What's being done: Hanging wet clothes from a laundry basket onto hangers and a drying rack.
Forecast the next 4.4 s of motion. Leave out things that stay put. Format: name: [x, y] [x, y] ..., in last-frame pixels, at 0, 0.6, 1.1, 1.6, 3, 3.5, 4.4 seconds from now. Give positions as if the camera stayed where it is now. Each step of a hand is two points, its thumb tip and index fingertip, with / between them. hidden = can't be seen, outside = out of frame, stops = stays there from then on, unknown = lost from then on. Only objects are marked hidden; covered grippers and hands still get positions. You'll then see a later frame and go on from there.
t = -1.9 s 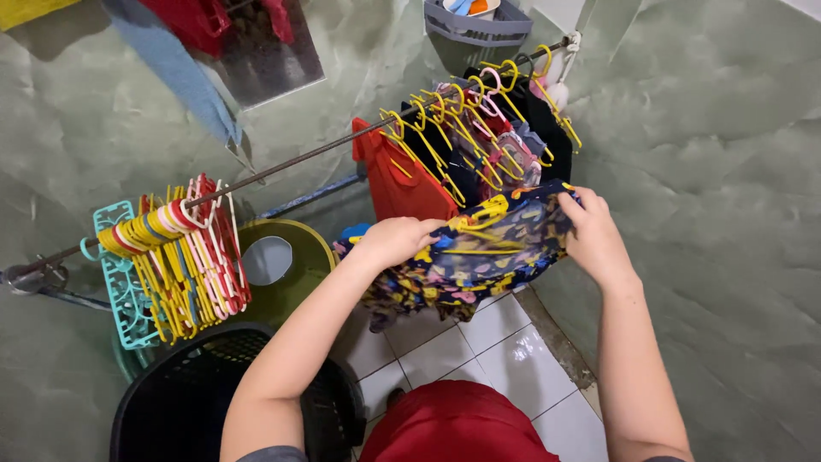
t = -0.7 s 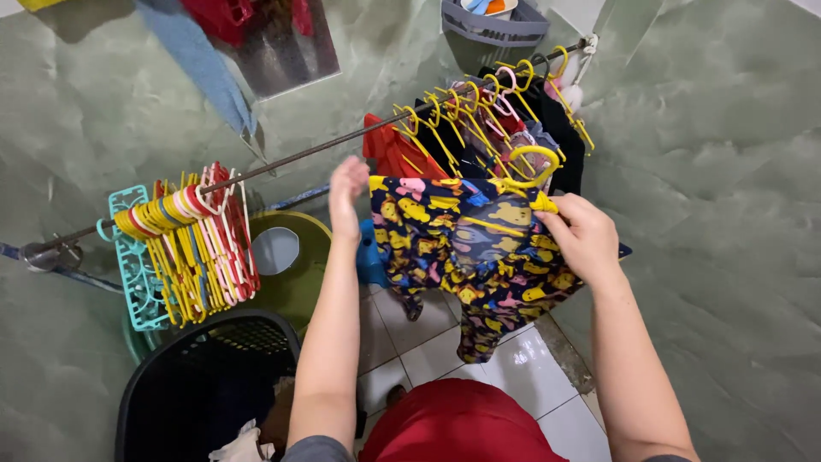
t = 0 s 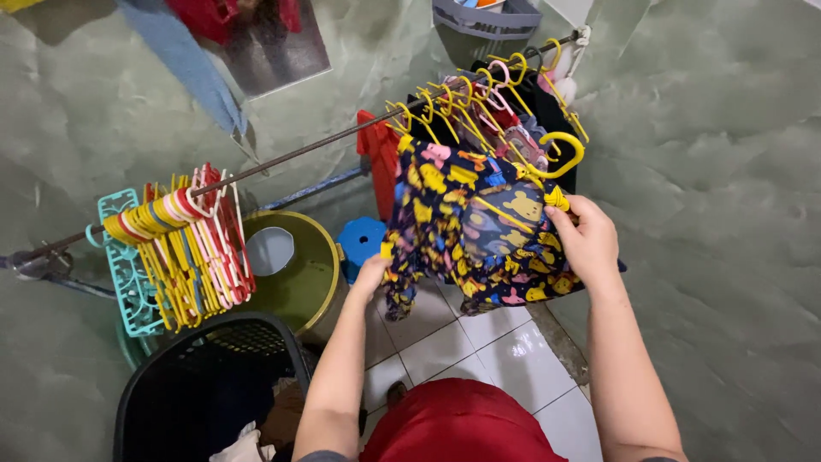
navy cartoon-print shirt: [468, 234] [428, 234] [446, 221] [461, 200] [500, 248] [473, 249] [472, 247]
yellow plastic hanger: [529, 177] [451, 188] [477, 155] [495, 142] [534, 184] [513, 201] [513, 203]
left hand: [391, 260]/[394, 259] [439, 234]/[450, 225] [416, 290]/[422, 288] [442, 326]/[438, 314] [383, 279]/[387, 268] [356, 259]/[338, 242] [357, 243]/[328, 220]
right hand: [549, 210]/[556, 203] [455, 244]/[465, 221] [477, 218]/[481, 192] [485, 208]/[492, 179] [547, 225]/[547, 226] [529, 234]/[532, 234] [528, 236]/[534, 235]

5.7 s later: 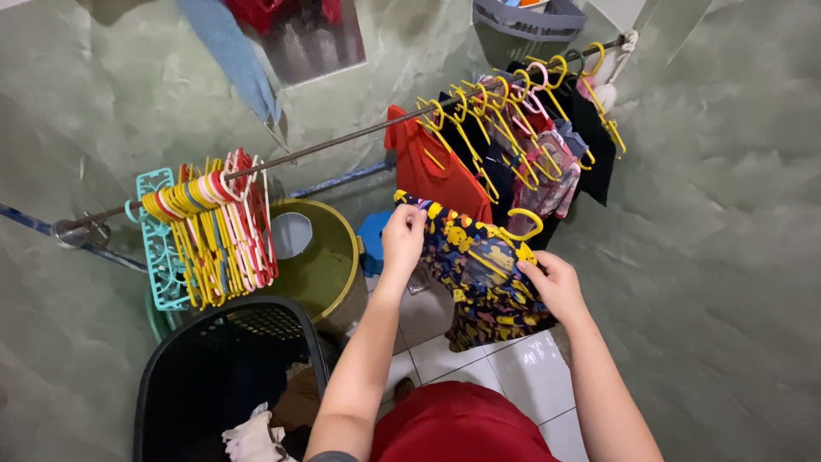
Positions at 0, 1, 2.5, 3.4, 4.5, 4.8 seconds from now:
navy cartoon-print shirt: [485, 276] [484, 263] [479, 250] [434, 184] [410, 212] [403, 214]
yellow plastic hanger: [500, 236] [483, 210] [492, 210] [409, 113] [372, 145] [368, 154]
left hand: [423, 212]/[418, 215] [466, 212]/[457, 204] [484, 247]/[474, 242] [420, 165]/[408, 173] [387, 181]/[373, 188] [386, 185]/[374, 191]
right hand: [520, 266]/[520, 263] [537, 253]/[535, 229] [532, 234]/[517, 224] [472, 279]/[460, 286] [533, 288]/[529, 295] [520, 291]/[519, 300]

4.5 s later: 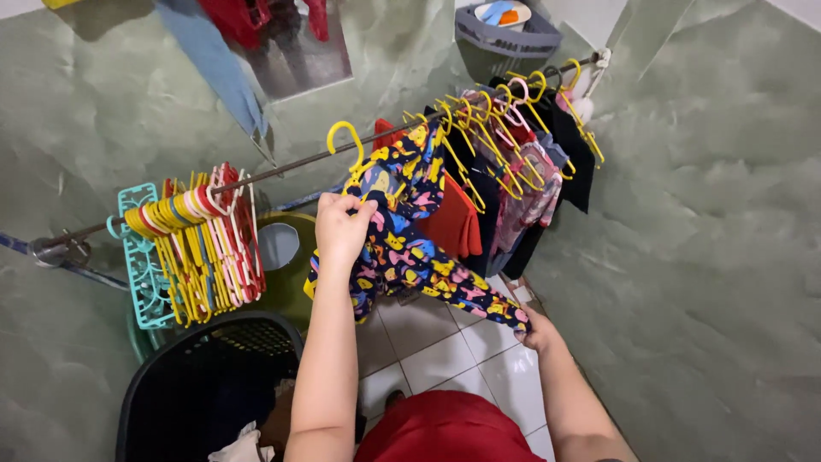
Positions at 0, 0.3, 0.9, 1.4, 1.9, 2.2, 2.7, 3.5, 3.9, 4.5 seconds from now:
navy cartoon-print shirt: [398, 231] [391, 233] [399, 247] [395, 258] [397, 268] [412, 267] [424, 292] [402, 221] [405, 171] [408, 169]
yellow plastic hanger: [358, 167] [354, 176] [362, 188] [351, 206] [364, 223] [397, 242] [405, 261] [398, 173] [405, 129] [410, 134]
left hand: [374, 203]/[360, 210] [373, 206]/[360, 213] [376, 221]/[363, 225] [357, 232]/[352, 233] [362, 241]/[346, 229] [393, 255]/[384, 251] [404, 269]/[390, 267] [411, 207]/[402, 187] [416, 162]/[411, 150] [413, 191]/[411, 183]
right hand: [522, 302]/[518, 310] [509, 307]/[509, 315] [536, 272]/[521, 267] [520, 251]/[521, 223] [520, 273]/[520, 221] [468, 255]/[471, 231] [460, 203]/[453, 199] [415, 205]/[423, 205] [419, 161]/[424, 163] [429, 182]/[431, 169]

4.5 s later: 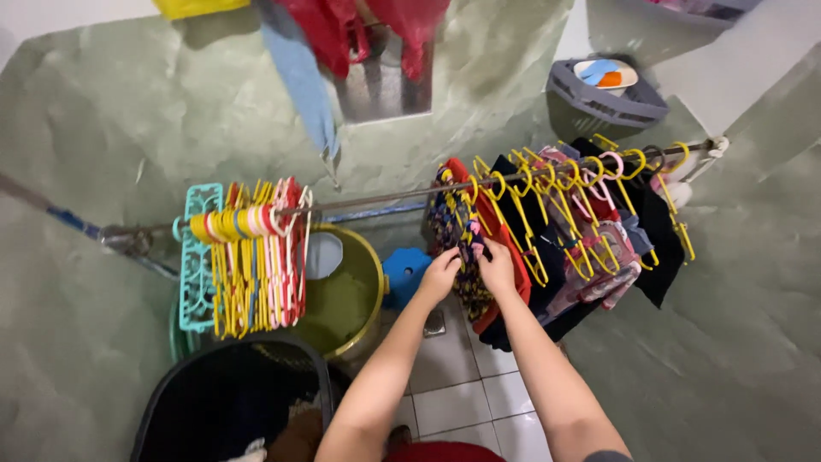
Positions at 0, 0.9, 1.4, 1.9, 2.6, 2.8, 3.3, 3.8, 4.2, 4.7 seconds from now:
navy cartoon-print shirt: [459, 237] [438, 247] stops
yellow plastic hanger: [471, 209] [441, 203] stops
brown garment: [301, 434] [301, 434] [301, 434] [301, 434] [301, 434] [301, 434] [298, 429] [265, 443] [256, 424] [350, 404]
dark navy garment: hidden [210, 442] [210, 442] [237, 420] outside outside [221, 418] stops
left hand: [459, 259]/[457, 248] [306, 389]/[298, 377] [239, 431]/[234, 422] [242, 438]/[242, 433] [194, 420]/[186, 418] [154, 422]/[146, 420] [312, 433]/[316, 410] [266, 420]/[266, 421] [226, 403]/[236, 386] outside/[284, 436]
right hand: [477, 253]/[482, 238] [337, 401]/[334, 377] [273, 435]/[270, 415] [282, 449]/[277, 428] [254, 439]/[247, 403] [252, 441]/[247, 406] [295, 442]/[288, 429] [288, 430]/[286, 400] [279, 408]/[280, 377] [386, 369]/[384, 343]

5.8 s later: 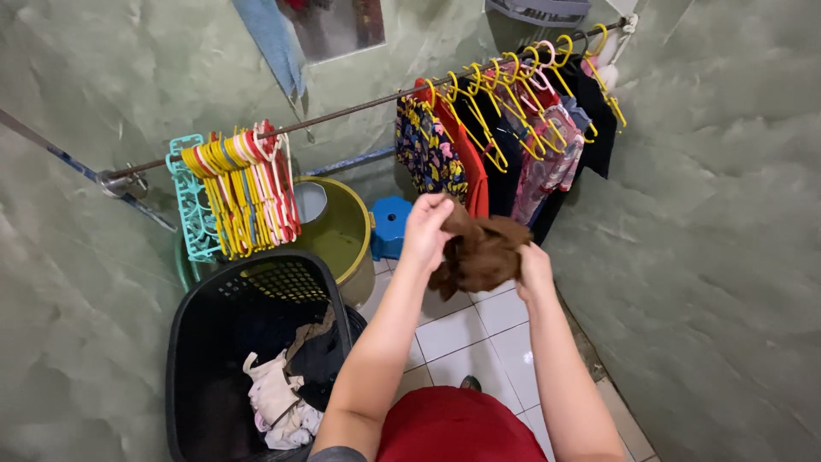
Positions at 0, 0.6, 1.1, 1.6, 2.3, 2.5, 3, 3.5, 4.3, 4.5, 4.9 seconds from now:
brown garment: [481, 253] [462, 255] [473, 253] [472, 280] [518, 257] [527, 258] [551, 258] [547, 240] [529, 202] [512, 213] [510, 246]
left hand: [449, 204]/[450, 199] [456, 196]/[453, 196] [463, 249]/[460, 240] [481, 222]/[478, 223] [502, 235]/[505, 235] [514, 224]/[522, 219] [504, 217]/[505, 218] [521, 211]/[517, 217] [536, 156]/[545, 137] [520, 155]/[532, 137] [506, 221]/[499, 216]
right hand: [504, 246]/[497, 232] [492, 237]/[488, 232] [513, 207]/[505, 207] [511, 242]/[501, 235] [544, 237]/[553, 224] [539, 249]/[541, 228] [583, 227]/[554, 214] [579, 228]/[560, 223] [503, 255]/[494, 263] [505, 267]/[503, 273] [537, 220]/[523, 215]

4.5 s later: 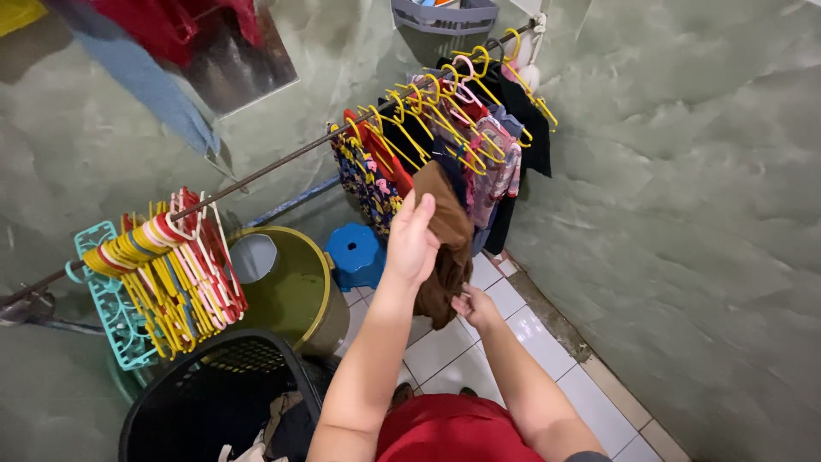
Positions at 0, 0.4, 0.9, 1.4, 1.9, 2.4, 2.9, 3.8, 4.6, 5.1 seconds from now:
brown garment: [445, 244] [446, 283] [482, 276] [479, 262] [495, 276] [514, 265] [500, 266] [484, 295] [499, 272] [509, 269]
left hand: [428, 198]/[438, 174] [442, 251]/[434, 246] [472, 245]/[471, 238] [461, 218]/[460, 208] [472, 234]/[480, 248] [488, 244]/[490, 247] [489, 232]/[490, 219] [463, 243]/[458, 244] [517, 272]/[523, 263] [490, 249]/[506, 252]
right hand: [462, 281]/[462, 287] [476, 239]/[461, 237] [487, 257]/[491, 225] [527, 256]/[509, 235] [513, 245]/[499, 218] [552, 241]/[534, 216] [523, 255]/[518, 228] [519, 252]/[498, 241] [524, 267]/[504, 232] [548, 266]/[533, 240]

